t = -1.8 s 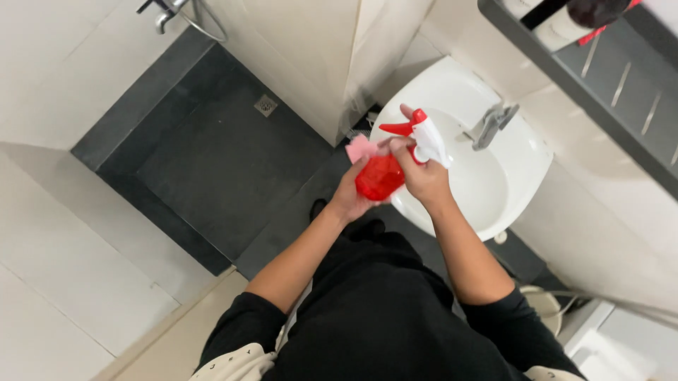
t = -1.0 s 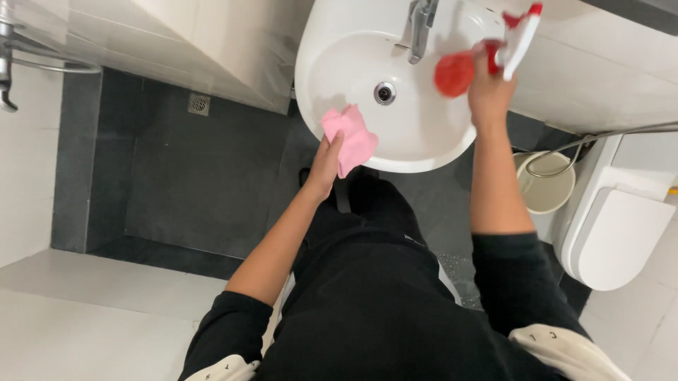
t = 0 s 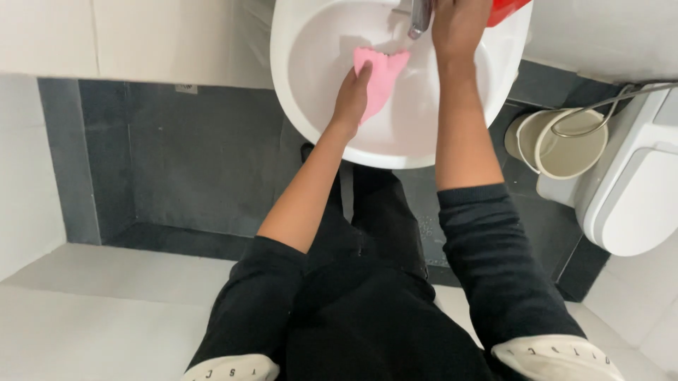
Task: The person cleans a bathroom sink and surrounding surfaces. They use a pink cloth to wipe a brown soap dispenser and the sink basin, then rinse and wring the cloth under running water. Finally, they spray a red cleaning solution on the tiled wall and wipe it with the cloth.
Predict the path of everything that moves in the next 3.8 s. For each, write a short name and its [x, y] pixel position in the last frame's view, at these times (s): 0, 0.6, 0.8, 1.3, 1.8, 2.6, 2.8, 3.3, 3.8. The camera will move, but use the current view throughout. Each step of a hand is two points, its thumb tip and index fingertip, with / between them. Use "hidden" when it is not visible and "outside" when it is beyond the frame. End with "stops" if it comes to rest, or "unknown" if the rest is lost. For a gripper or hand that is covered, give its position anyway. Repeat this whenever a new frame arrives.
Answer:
pink cloth: [379, 78] [384, 25] [382, 31] [415, 51] [392, 49] [396, 65] [400, 54] [393, 47] [414, 67]
left hand: [368, 65]/[374, 64] [377, 24]/[360, 18] [378, 31]/[388, 32] [410, 51]/[396, 36] [393, 22]/[405, 30] [389, 26]/[399, 27] [397, 30]/[407, 32] [396, 40]/[393, 39] [405, 31]/[411, 52]
right hand: outside [389, 36]/[386, 30] [387, 44]/[388, 36] [434, 46]/[422, 28] [387, 61]/[396, 59] [421, 67]/[411, 63] [408, 59]/[395, 47] [400, 33]/[396, 26] [412, 64]/[429, 55]

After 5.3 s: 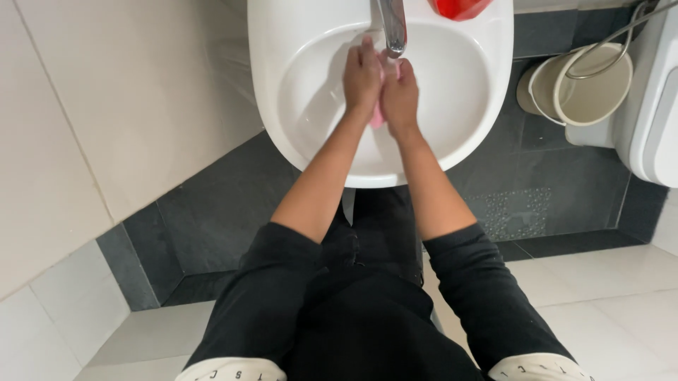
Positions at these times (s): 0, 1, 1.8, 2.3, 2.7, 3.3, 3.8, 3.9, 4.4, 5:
pink cloth: [381, 90] [388, 85] [379, 52] [375, 89] [386, 76] [397, 89] [367, 85] [384, 100] [381, 99] [382, 79]
left hand: [377, 47]/[384, 53] [373, 54]/[374, 58] [370, 42]/[370, 43] [366, 42]/[383, 54] [368, 43]/[386, 47] [377, 78]/[384, 63] [351, 48]/[368, 58] [369, 59]/[382, 63] [364, 53]/[367, 58] [367, 54]/[378, 72]
right hand: [390, 64]/[386, 61] [402, 51]/[398, 58] [391, 51]/[379, 46] [374, 57]/[365, 61] [403, 45]/[391, 48] [404, 64]/[396, 60] [366, 79]/[366, 73] [388, 66]/[389, 81] [396, 81]/[399, 60] [389, 70]/[386, 72]

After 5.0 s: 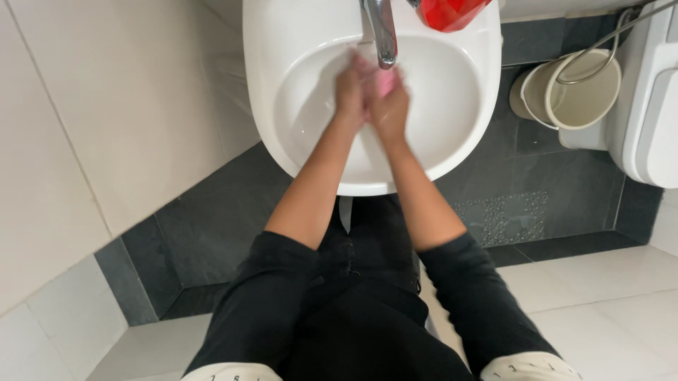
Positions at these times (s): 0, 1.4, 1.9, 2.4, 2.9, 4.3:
pink cloth: [381, 83] [393, 78] [386, 100] [389, 96] [394, 88] [379, 87]
left hand: [366, 59]/[377, 76] [384, 52]/[387, 42] [393, 62]/[391, 82] [389, 61]/[398, 61] [397, 59]/[400, 62] [335, 71]/[341, 68]
right hand: [388, 74]/[385, 77] [423, 62]/[405, 58] [411, 48]/[398, 68] [383, 72]/[384, 83] [417, 51]/[408, 71] [387, 73]/[383, 79]

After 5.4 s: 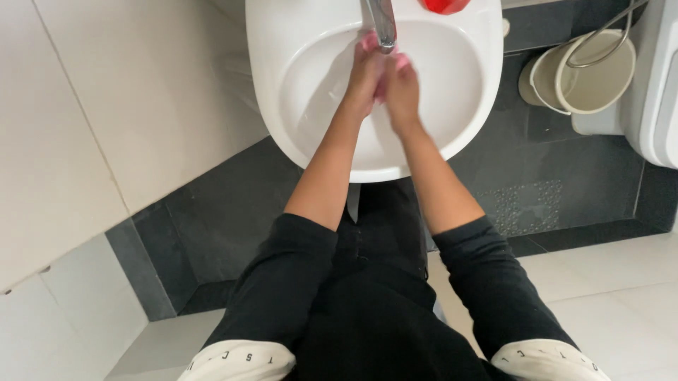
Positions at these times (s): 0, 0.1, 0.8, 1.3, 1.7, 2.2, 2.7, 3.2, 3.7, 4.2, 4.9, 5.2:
pink cloth: [385, 67] [381, 84] [373, 77] [378, 80] [369, 91] [386, 56] [375, 95] [378, 79] [349, 60] [382, 81] [362, 100] [381, 79]
left hand: [371, 46]/[382, 49] [376, 50]/[384, 53] [367, 55]/[371, 65] [361, 57]/[368, 59] [360, 40]/[370, 41] [354, 34]/[369, 39] [357, 54]/[361, 42] [346, 62]/[337, 48] [350, 48]/[365, 51] [320, 51]/[330, 43] [359, 65]/[375, 62] [337, 53]/[349, 50]
right hand: [391, 57]/[384, 67] [389, 62]/[386, 68] [377, 69]/[375, 68] [396, 63]/[400, 47] [378, 64]/[356, 77] [365, 52]/[381, 41] [388, 84]/[375, 85] [413, 76]/[413, 46] [356, 64]/[355, 63] [444, 68]/[425, 55] [370, 65]/[365, 67] [423, 72]/[407, 56]

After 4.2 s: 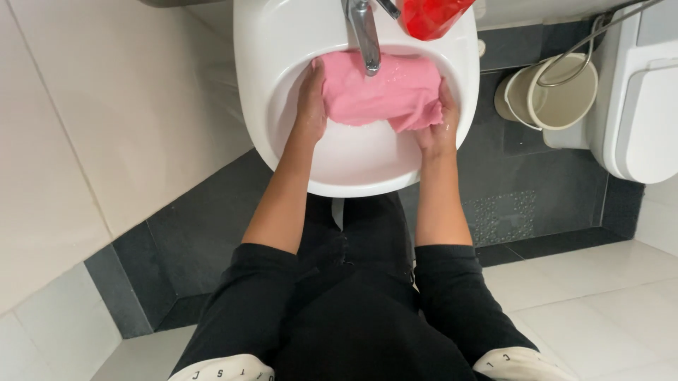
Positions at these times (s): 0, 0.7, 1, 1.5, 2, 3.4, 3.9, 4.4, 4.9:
pink cloth: [380, 90] [360, 108] [379, 88] [348, 76] [369, 99] [370, 93] [384, 93] [368, 104] [374, 88]
left hand: [319, 60]/[329, 52] [358, 74]/[373, 71] [336, 62]/[348, 59] [345, 64]/[352, 67] [361, 74]/[371, 82] [370, 74]/[375, 82] [381, 74]/[383, 85] [358, 85]/[367, 86] [365, 67]/[375, 80]
right hand: [441, 80]/[423, 65] [368, 75]/[363, 77] [421, 82]/[405, 66] [356, 73]/[353, 83] [386, 69]/[380, 88] [382, 87]/[378, 86] [401, 82]/[396, 90] [377, 91]/[374, 82] [397, 78]/[385, 88]

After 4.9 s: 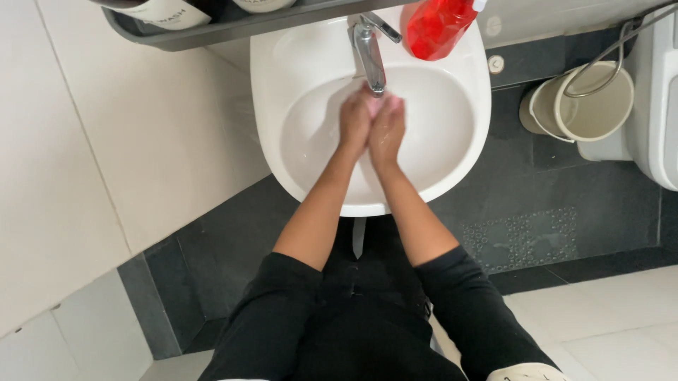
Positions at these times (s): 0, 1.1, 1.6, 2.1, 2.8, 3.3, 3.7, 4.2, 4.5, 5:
pink cloth: [376, 105] [377, 110] [369, 122] [371, 105] [384, 112] [376, 116] [365, 95] [384, 94] [386, 101] [378, 103]
left hand: [366, 86]/[377, 98] [367, 99]/[357, 101] [362, 96]/[369, 100] [357, 95]/[362, 95] [362, 85]/[369, 98] [358, 87]/[372, 102] [357, 89]/[355, 86] [372, 93]/[366, 80] [369, 87]/[375, 86] [367, 86]/[372, 85]
right hand: [397, 94]/[387, 104] [395, 96]/[386, 98] [379, 100]/[364, 98] [374, 96]/[378, 107] [393, 101]/[387, 104] [379, 92]/[377, 96] [381, 84]/[380, 78] [398, 81]/[398, 81] [391, 78]/[388, 82] [373, 91]/[380, 78]

